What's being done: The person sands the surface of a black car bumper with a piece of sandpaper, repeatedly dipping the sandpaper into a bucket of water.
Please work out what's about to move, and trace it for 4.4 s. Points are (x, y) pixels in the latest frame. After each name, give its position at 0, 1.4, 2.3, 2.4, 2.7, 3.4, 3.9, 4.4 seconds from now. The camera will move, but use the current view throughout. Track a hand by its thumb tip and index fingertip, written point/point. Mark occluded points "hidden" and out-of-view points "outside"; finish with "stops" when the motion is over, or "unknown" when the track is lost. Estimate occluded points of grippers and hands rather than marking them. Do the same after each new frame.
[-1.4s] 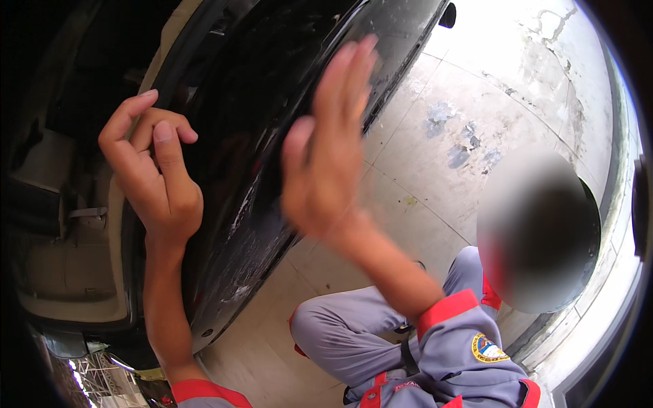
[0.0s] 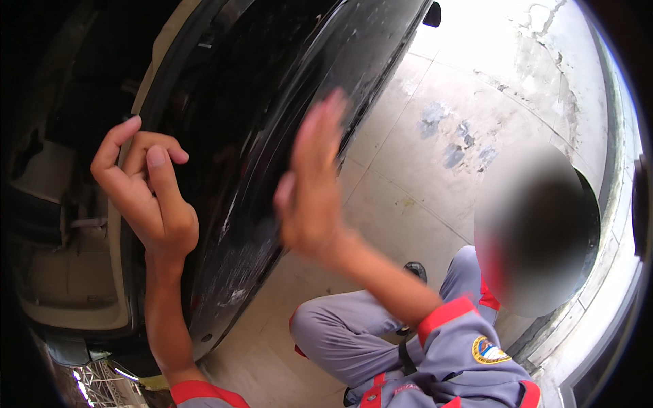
folded gray sandpaper: hidden (301, 160) (331, 101) (306, 144) (341, 88) (283, 138) (317, 87) (358, 64)
left hand: (154, 151)/(136, 117) (142, 139)/(130, 109) (151, 137)/(134, 106) (149, 136)/(132, 105) (153, 134)/(134, 103) (147, 142)/(134, 116) (144, 152)/(131, 124) (146, 144)/(132, 117)
right hand: (274, 180)/(299, 113) (263, 234)/(281, 173) (279, 178)/(309, 115) (266, 222)/(286, 161) (277, 177)/(301, 115) (253, 222)/(258, 160) (284, 154)/(306, 85) (302, 147)/(328, 90)

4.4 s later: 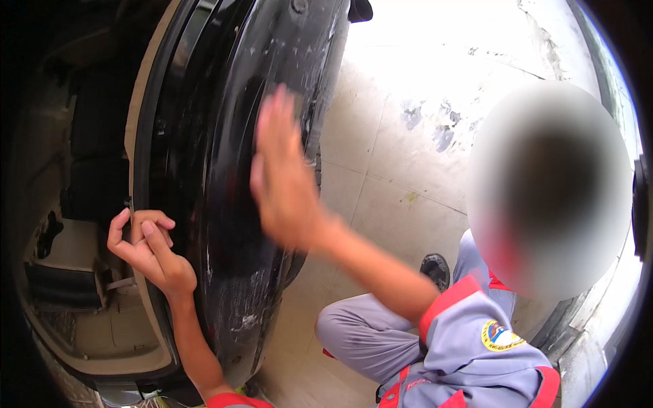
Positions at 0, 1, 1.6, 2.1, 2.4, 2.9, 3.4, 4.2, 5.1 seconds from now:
folded gray sandpaper: (283, 102) (375, 172) (560, 210) (573, 205) (565, 224) (549, 234) (560, 196) hidden hidden
left hand: (143, 222)/(128, 205) (169, 223)/(144, 206) (286, 259)/(260, 251) (434, 208)/(426, 184) (428, 271)/(425, 254) (386, 327)/(382, 324) outside (456, 375)/(423, 363) outside
right hand: (260, 191)/(263, 137) (391, 228)/(386, 173) (563, 232)/(565, 214) (574, 229)/(577, 210) (566, 242)/(568, 229) (550, 252)/(553, 238) (565, 210)/(558, 193) unknown

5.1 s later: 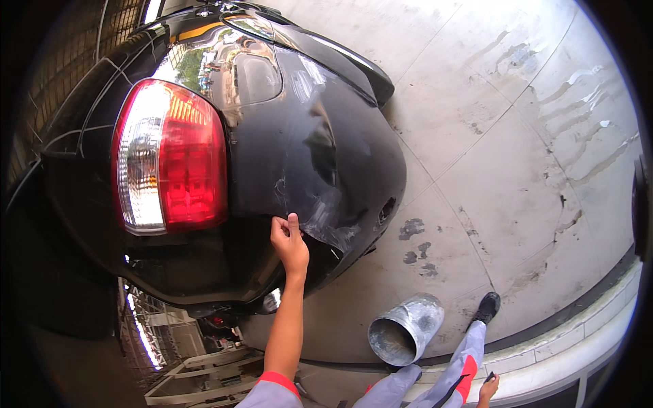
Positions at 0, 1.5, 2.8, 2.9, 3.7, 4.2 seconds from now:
folded gray sandpaper: (490, 378) (505, 383) (463, 399) (460, 403) (424, 395) (398, 387)
left hand: (293, 212)/(292, 230) (281, 211)/(299, 217) (319, 361)/(317, 356) (315, 367)/(314, 363) (343, 394)/(348, 393) (329, 396)/(333, 398)
right hand: (495, 377)/(497, 374) (503, 379)/(506, 378) outside/(467, 402) outside/(459, 404) (433, 390)/(446, 385) (394, 396)/(398, 383)

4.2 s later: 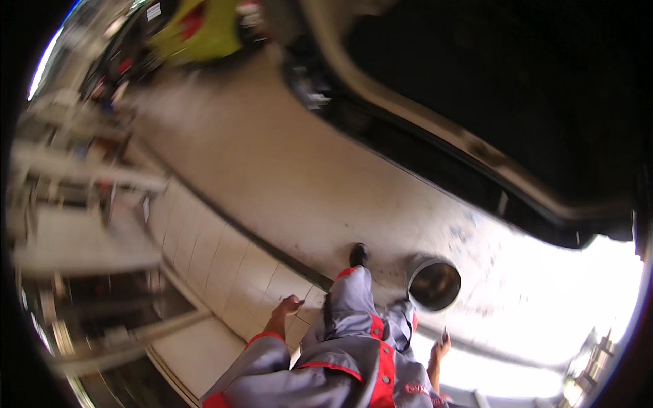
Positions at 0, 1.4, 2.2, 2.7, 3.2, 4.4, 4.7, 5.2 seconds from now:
folded gray sandpaper: (445, 335) (296, 310) (392, 262) hidden hidden hidden (372, 256) (433, 210)
metal water bucket: (434, 284) (424, 283) (383, 260) (387, 254) stops
left hand: (297, 302)/(290, 303) (405, 274)/(405, 265) (364, 240)/(371, 231) (406, 218)/(416, 216) (445, 174)/(438, 161) (447, 176)/(438, 164) (447, 176)/(439, 164) (430, 169)/(429, 154)
right hand: (433, 341)/(439, 330) (301, 312)/(298, 313) (383, 262)/(394, 260) (362, 247)/(368, 250) (358, 241)/(364, 242) (355, 240)/(361, 241) (374, 253)/(374, 256) (423, 210)/(432, 211)

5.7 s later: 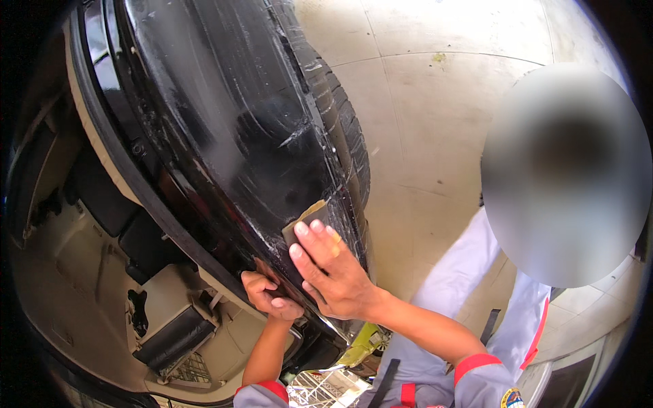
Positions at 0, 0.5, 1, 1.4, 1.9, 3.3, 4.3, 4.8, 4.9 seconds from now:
folded gray sandpaper: (307, 223) (318, 236) (322, 240) (320, 247) (324, 256) (250, 115) (257, 154) (239, 137) (267, 184)
right hand: (309, 278)/(295, 245) (309, 295)/(298, 244) (315, 299)/(305, 250) (313, 299)/(300, 254) (317, 308)/(305, 265) (256, 235)/(236, 156) (261, 258)/(237, 186) (279, 282)/(258, 223) (274, 281)/(251, 220)

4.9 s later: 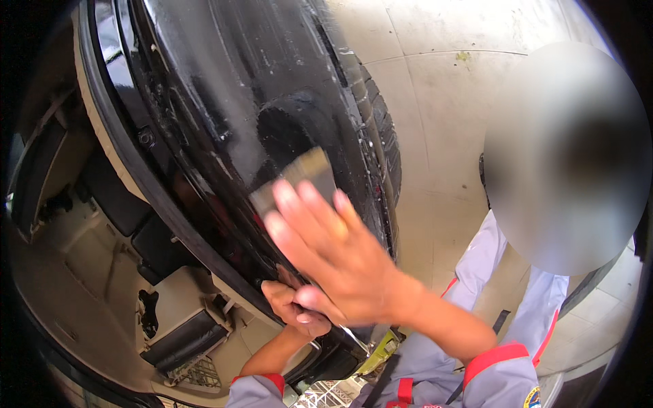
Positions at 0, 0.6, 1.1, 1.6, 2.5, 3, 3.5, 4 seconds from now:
folded gray sandpaper: (295, 183) (338, 248) (334, 252) (351, 258) (315, 156) (329, 169) (308, 106) (292, 91)
right hand: (300, 294)/(277, 224) (328, 313)/(312, 263) (324, 319)/(309, 271) (339, 321)/(324, 277) (313, 265)/(299, 194) (323, 262)/(311, 196) (304, 222)/(287, 138) (290, 203)/(274, 119)

